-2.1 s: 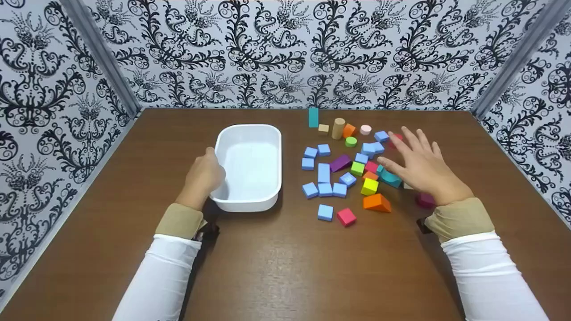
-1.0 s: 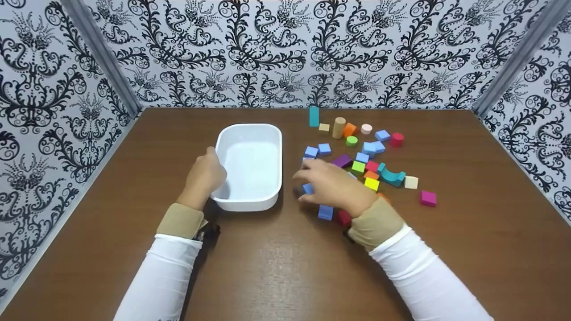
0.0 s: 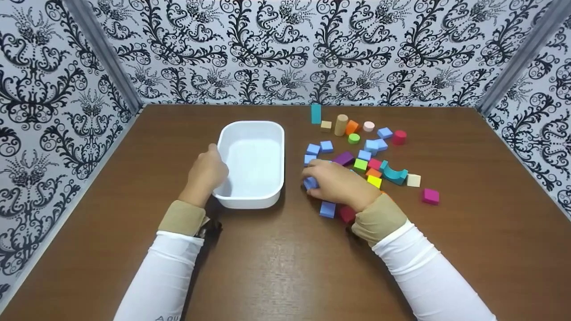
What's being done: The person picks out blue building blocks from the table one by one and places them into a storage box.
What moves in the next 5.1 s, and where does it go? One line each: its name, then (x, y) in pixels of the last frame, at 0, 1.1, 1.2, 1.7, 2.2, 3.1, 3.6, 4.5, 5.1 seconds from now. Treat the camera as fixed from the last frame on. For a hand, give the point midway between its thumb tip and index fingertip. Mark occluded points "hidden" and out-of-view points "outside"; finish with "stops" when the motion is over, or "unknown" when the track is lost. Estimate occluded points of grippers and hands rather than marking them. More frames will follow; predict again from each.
small blue square block: (310, 183) (250, 174) (248, 174) (245, 182) (246, 185) stops
right hand: (307, 189) (245, 178) (243, 178) (243, 187) (243, 189) (244, 189) (246, 188) (264, 146) (317, 140)

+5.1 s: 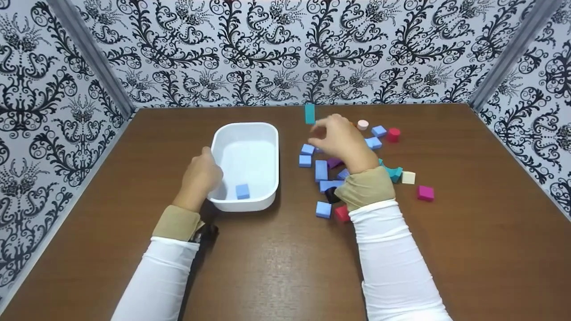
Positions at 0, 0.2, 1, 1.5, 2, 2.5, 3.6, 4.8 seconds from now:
long blue rectangular block: (321, 170) (321, 170) hidden hidden (319, 159) (305, 147) (251, 180) (251, 186)
right hand: (311, 140) (315, 150) (316, 177) (317, 176) (318, 162) (303, 149) (246, 184) (255, 183)

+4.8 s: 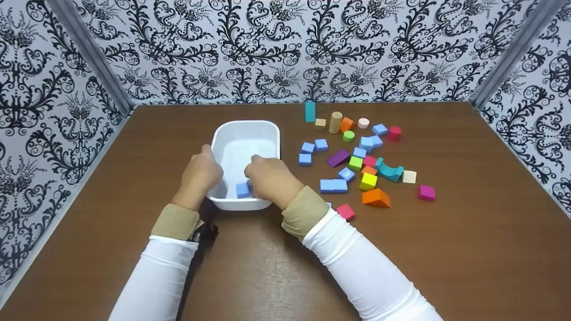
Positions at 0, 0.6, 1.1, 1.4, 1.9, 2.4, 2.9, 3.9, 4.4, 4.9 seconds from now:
small blue square block: (327, 185) (327, 185) (327, 185) (327, 185) (327, 185) (327, 185) (327, 185) (323, 185) (321, 182) (315, 175)
right hand: (254, 182) (253, 182) (255, 184) (254, 183) (246, 176) (289, 161) (320, 178) (324, 190) (321, 185) (314, 177)

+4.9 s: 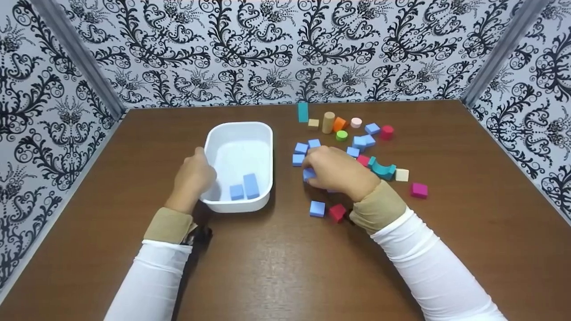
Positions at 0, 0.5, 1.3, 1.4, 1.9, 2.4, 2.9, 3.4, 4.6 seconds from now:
small blue square block: (309, 175) (273, 162) (234, 185) (232, 186) (234, 187) stops
right hand: (307, 177) (268, 166) (231, 190) (230, 191) (232, 192) (235, 191) (235, 190) (235, 190) (278, 140)

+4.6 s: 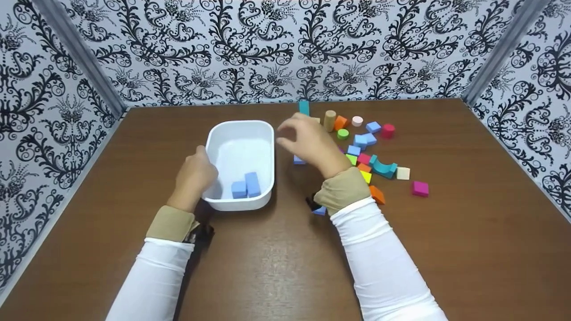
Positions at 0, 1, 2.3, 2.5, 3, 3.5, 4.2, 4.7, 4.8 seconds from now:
small blue square block: (299, 160) (296, 160) (297, 158) (295, 153) (279, 147) (253, 162) (248, 178) stops
right hand: (279, 138) (295, 163) (299, 161) (297, 154) (276, 152) (252, 167) (249, 176) (254, 179) (254, 179)

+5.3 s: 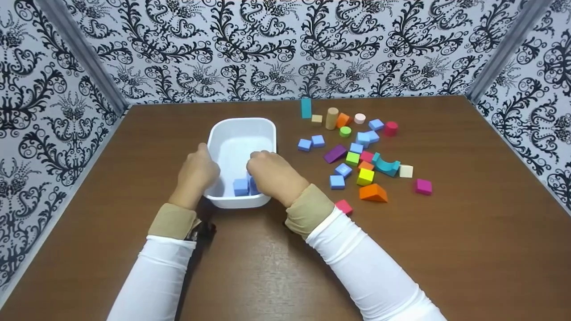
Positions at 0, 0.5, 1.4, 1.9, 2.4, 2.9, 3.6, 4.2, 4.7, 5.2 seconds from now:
small blue square block: (252, 181) (257, 180) (265, 178) (265, 178) (265, 178) (265, 178) (265, 178) (265, 178) hidden hidden
small blue square block: (321, 208) (321, 208) (321, 208) (321, 208) (317, 207) (314, 200) (298, 171) (262, 164) (238, 168) (236, 168)
right hand: (256, 176) (254, 173) (302, 155) (309, 203) (324, 209) (320, 204) (299, 178) (258, 171) (236, 172) (234, 169)

